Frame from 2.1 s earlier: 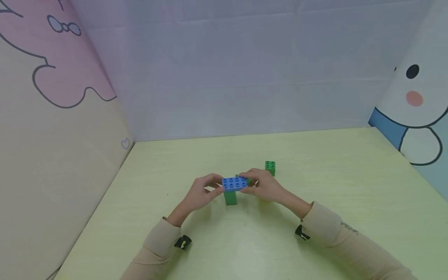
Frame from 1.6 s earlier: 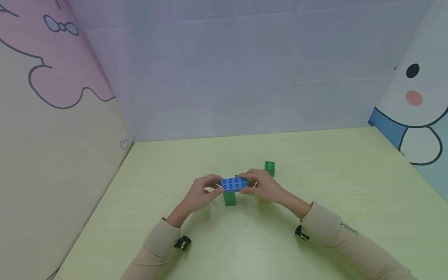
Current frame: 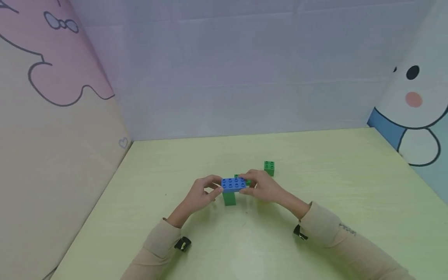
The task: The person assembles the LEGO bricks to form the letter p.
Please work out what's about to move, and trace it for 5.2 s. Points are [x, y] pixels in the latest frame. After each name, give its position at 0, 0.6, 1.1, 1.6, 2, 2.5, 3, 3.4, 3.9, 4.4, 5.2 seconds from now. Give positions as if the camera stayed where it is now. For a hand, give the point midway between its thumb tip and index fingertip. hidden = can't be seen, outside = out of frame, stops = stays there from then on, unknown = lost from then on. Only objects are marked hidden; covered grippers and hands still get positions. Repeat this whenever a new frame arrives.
yellow square brick: hidden hidden hidden [266, 195] [266, 195] [266, 195] [266, 193] [266, 192] [267, 191] [270, 189] [270, 186]
right hand: [238, 184] [238, 185] [240, 185] [250, 184] [259, 186] [263, 190] [265, 193] [266, 192] [267, 191] [270, 188] [270, 186]

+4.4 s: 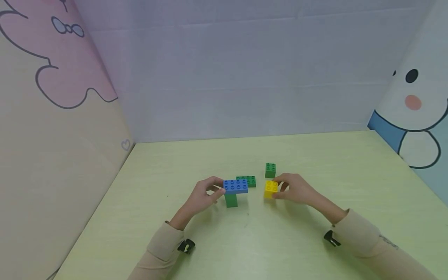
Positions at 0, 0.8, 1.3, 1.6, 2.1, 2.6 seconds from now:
yellow square brick: [271, 190] [271, 187] [269, 185] [267, 183] [264, 180] [258, 178]
right hand: [271, 189] [271, 188] [269, 186] [267, 184] [264, 182] [258, 179]

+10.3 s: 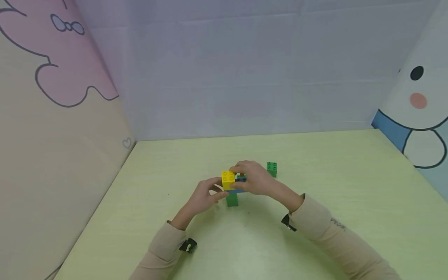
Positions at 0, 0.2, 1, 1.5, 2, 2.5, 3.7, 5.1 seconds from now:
right hand: [228, 180] [228, 180] [236, 179] [245, 180] [255, 183] [263, 181] [271, 172] [273, 167]

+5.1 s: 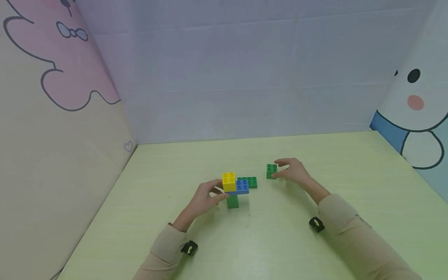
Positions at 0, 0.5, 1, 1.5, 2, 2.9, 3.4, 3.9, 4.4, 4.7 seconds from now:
green square brick: [272, 171] [272, 171] [272, 170] [274, 170] [273, 171] [271, 174] [270, 175] [269, 176] [266, 177] [263, 178]
right hand: [272, 168] [272, 169] [273, 169] [274, 169] [274, 169] [272, 172] [270, 174] [269, 175] [266, 176] [264, 176]

